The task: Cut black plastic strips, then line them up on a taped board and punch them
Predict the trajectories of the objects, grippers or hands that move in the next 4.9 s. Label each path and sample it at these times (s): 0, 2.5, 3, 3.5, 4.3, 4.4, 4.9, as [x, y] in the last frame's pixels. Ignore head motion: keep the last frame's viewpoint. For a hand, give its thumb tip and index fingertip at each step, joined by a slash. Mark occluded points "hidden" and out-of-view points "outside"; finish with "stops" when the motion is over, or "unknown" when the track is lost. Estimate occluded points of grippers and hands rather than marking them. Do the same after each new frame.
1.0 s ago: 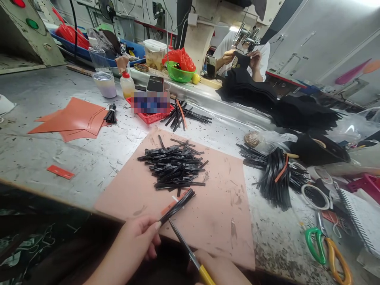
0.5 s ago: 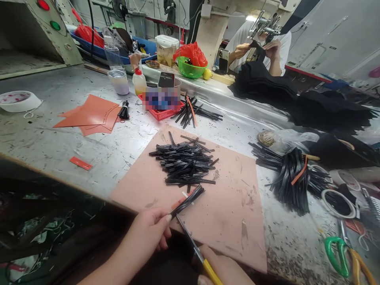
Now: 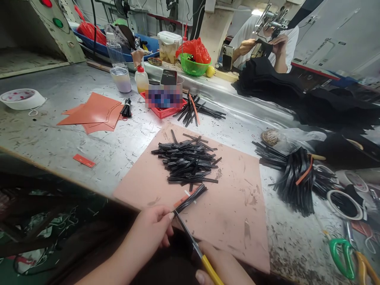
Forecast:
large scissors with yellow and green handles: [200, 253] [266, 212] stops
thin orange template strip: [182, 201] [179, 191] stops
right hand: [194, 273]/[191, 259] [154, 249]/[148, 233] unknown

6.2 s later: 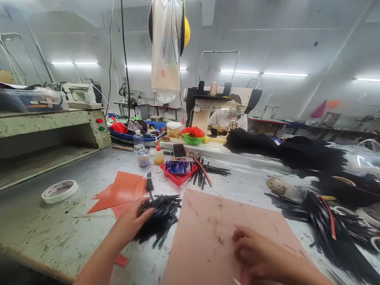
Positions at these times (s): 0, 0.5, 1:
small white strip: [237, 281] [245, 284] outside
left hand: [154, 207]/[152, 198] outside/[221, 265] outside/[231, 272]
right hand: [252, 270]/[236, 257] outside/[251, 283] outside

